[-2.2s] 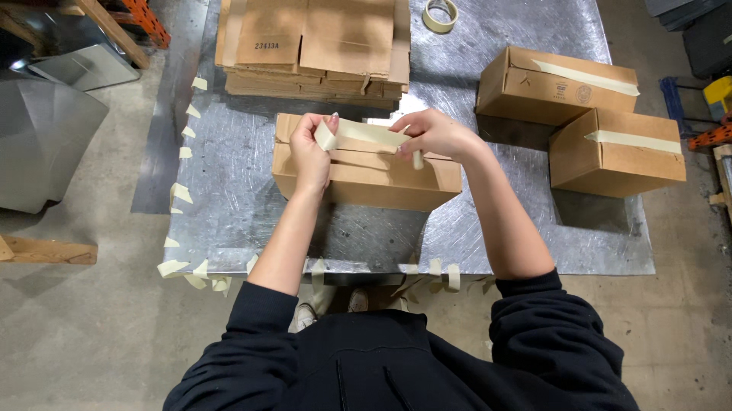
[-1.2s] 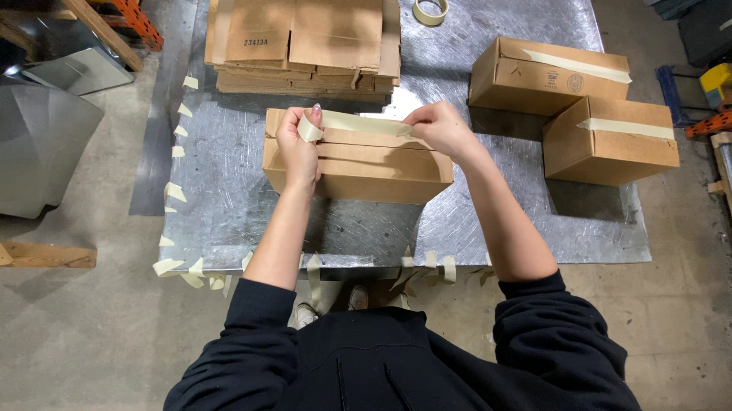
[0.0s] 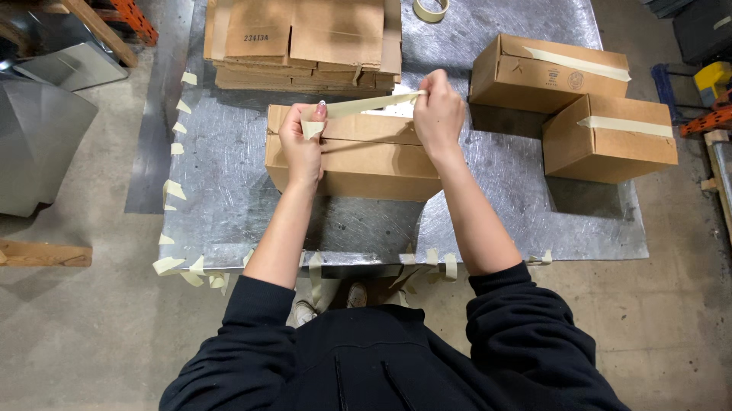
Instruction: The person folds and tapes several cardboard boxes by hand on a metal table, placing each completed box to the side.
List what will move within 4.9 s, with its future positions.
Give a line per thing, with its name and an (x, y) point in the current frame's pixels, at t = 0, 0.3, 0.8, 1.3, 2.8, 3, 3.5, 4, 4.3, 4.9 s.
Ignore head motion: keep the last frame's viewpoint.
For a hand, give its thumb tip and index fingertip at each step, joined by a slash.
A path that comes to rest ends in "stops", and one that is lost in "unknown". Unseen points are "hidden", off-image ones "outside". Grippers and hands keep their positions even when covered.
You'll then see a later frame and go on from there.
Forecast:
masking tape strip: (364, 105) (368, 114) (366, 103) (363, 108) (382, 141) (382, 142) (371, 141) (361, 141) stops
left hand: (324, 105)/(322, 117) (323, 105)/(321, 122) (323, 103)/(325, 113) (323, 104)/(324, 113) (347, 133)/(330, 122) (346, 136)/(332, 125) (345, 142)/(320, 128) (312, 134)/(280, 119) (284, 123)/(262, 114) (265, 121)/(272, 115)
right hand: (435, 96)/(430, 89) (439, 115)/(428, 93) (426, 92)/(430, 80) (418, 88)/(421, 81) (429, 145)/(445, 148) (427, 146)/(446, 148) (397, 144)/(403, 119) (414, 141)/(441, 110) (438, 137)/(445, 128) (442, 134)/(448, 134)

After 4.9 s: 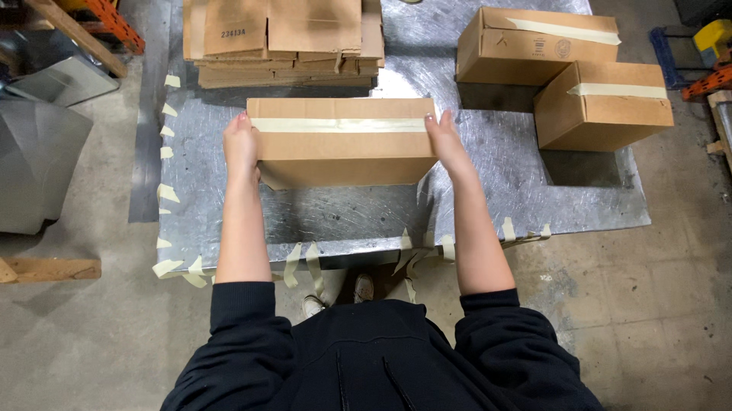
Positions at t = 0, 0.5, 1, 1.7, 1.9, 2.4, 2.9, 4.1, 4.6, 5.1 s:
long cardboard box: (342, 140) (346, 141) (342, 140) (332, 149) (334, 151) (326, 141) (322, 150) stops
masking tape strip: (342, 124) (371, 125) (341, 126) (337, 192) (338, 196) hidden hidden hidden hidden hidden
left hand: (246, 115)/(253, 109) (246, 115)/(250, 114) (246, 114)/(251, 119) (225, 157)/(241, 153) (246, 154)/(245, 155) (248, 189)/(219, 155) (256, 177)/(234, 141) (321, 150)/(321, 136) (274, 190)/(278, 182) (292, 277)/(280, 271)
right hand: (425, 113)/(433, 114) (316, 117)/(331, 87) (418, 124)/(444, 112) (425, 148)/(425, 142) (413, 145)/(423, 140) (402, 170)/(426, 134) (388, 167)/(416, 120) (372, 151)/(356, 122) (340, 164)/(344, 134) (337, 165)/(344, 133)

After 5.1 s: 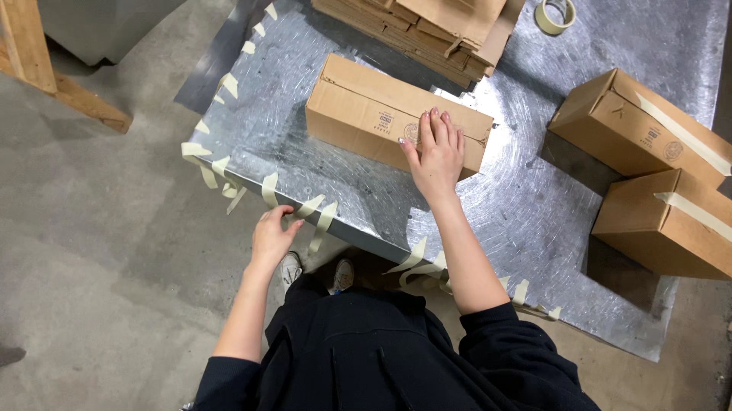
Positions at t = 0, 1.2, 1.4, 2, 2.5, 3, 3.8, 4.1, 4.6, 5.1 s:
long cardboard box: (397, 118) (402, 120) (404, 120) (400, 121) (400, 121) (398, 121) (399, 121) (401, 124) (397, 125) (445, 150)
masking tape strip: (308, 208) (335, 169) (362, 118) (398, 102) (408, 107) (409, 116) (403, 111) (402, 112) (398, 114) (447, 142)
left hand: (299, 222)/(291, 212) (327, 195)/(326, 188) (368, 128)/(358, 106) (407, 109)/(409, 88) (407, 106)/(405, 98) (410, 115)/(404, 109) (365, 92)/(349, 52) (350, 83)/(343, 47) (321, 77)/(319, 77) (403, 117)/(373, 93)
right hand: (401, 142)/(423, 117) (401, 142)/(426, 115) (403, 142)/(427, 116) (406, 107)/(416, 101) (429, 110)/(442, 119) (423, 123)/(438, 123) (448, 127)/(478, 119) (458, 131)/(494, 127) (477, 153)/(481, 157) (501, 178)/(534, 201)

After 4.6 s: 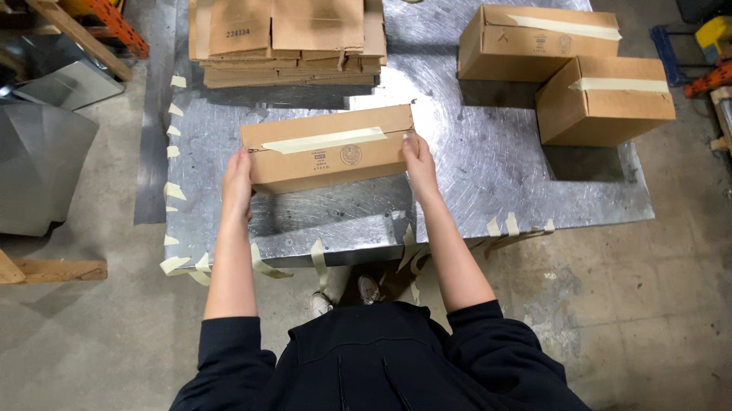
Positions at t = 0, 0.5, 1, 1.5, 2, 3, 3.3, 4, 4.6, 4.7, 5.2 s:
long cardboard box: (329, 148) (381, 147) (531, 152) (597, 161) (591, 161) stops
short cardboard box: (288, 27) (288, 27) (288, 27) (288, 27) (288, 27) (284, 1) (292, 8) (320, 72) (369, 122) stops
masking tape strip: (325, 140) (377, 141) (533, 141) (608, 150) stops
left hand: (243, 148)/(243, 147) (330, 141)/(294, 135) (474, 112)/(461, 110) (574, 154)/(541, 137) (496, 162)/(493, 164) (210, 61)/(209, 55) (222, 42)/(207, 34) (241, 89)/(227, 92) (301, 150)/(289, 120) (305, 148)/(293, 111) (302, 97)/(308, 84)
right hand: (406, 137)/(412, 136) (435, 146)/(473, 148) (608, 172)/(618, 175) (672, 154)/(694, 153) (653, 153)/(702, 146) (342, 47)/(358, 22) (338, 34)/(367, 23) (380, 101)/(396, 84) (428, 142)/(443, 116) (424, 154)/(439, 130) (392, 174)/(422, 137)

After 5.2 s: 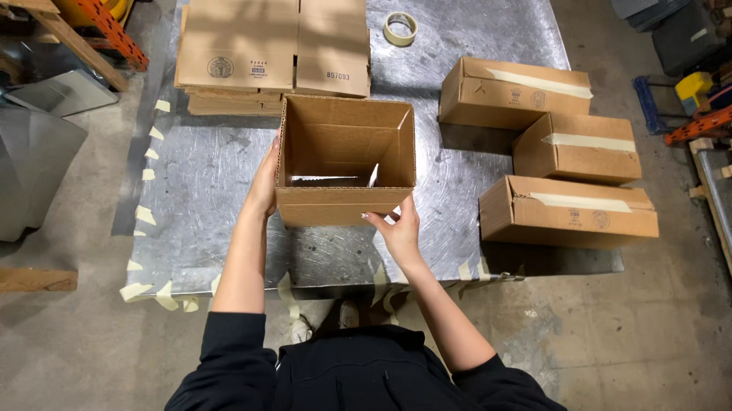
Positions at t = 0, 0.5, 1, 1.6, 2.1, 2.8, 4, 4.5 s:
short cardboard box: (347, 160) (322, 167) (323, 168) (323, 168) (324, 173) (322, 171) hidden (324, 170)
masking tape strip: (286, 291) hidden hidden hidden hidden hidden (222, 295) (222, 299)
left hand: (278, 139)/(287, 126) (248, 184)/(275, 154) (282, 198)/(294, 178) (281, 183)/(258, 141) (285, 175)/(255, 135) (228, 263)/(237, 260) (219, 307)/(217, 305) (216, 287)/(213, 288)
right hand: (367, 215)/(398, 181) (342, 213)/(385, 164) (370, 194)/(358, 176) (353, 168)/(412, 116) (350, 146)/(347, 152) (350, 173)/(345, 152) unknown

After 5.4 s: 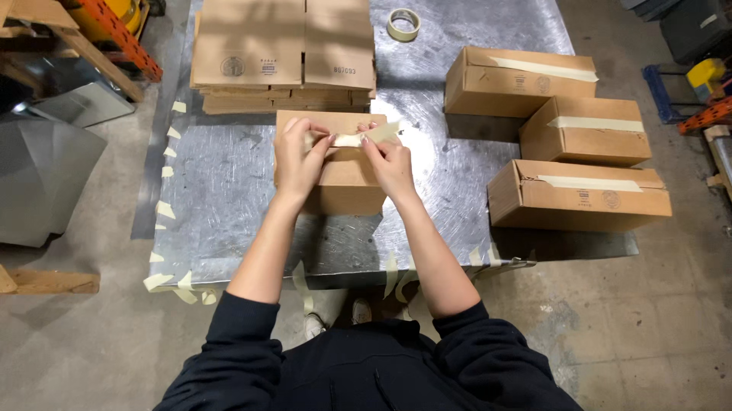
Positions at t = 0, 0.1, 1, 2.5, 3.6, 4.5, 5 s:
short cardboard box: (333, 162) (331, 162) (325, 162) (331, 161) (333, 163) (321, 106) (321, 153)
masking tape strip: (349, 139) (338, 142) (334, 145) (330, 144) (334, 148) (327, 163) (324, 204)
left hand: (330, 134)/(324, 129) (326, 139)/(320, 134) (329, 152)/(310, 136) (269, 134)/(258, 118) (311, 139)/(274, 116) (274, 151)/(250, 110) (267, 173)/(266, 168)
right hand: (361, 138)/(355, 145) (360, 144)/(355, 139) (343, 148)/(367, 138) (387, 143)/(389, 121) (362, 147)/(393, 131) (367, 173)/(390, 135) (381, 174)/(376, 172)

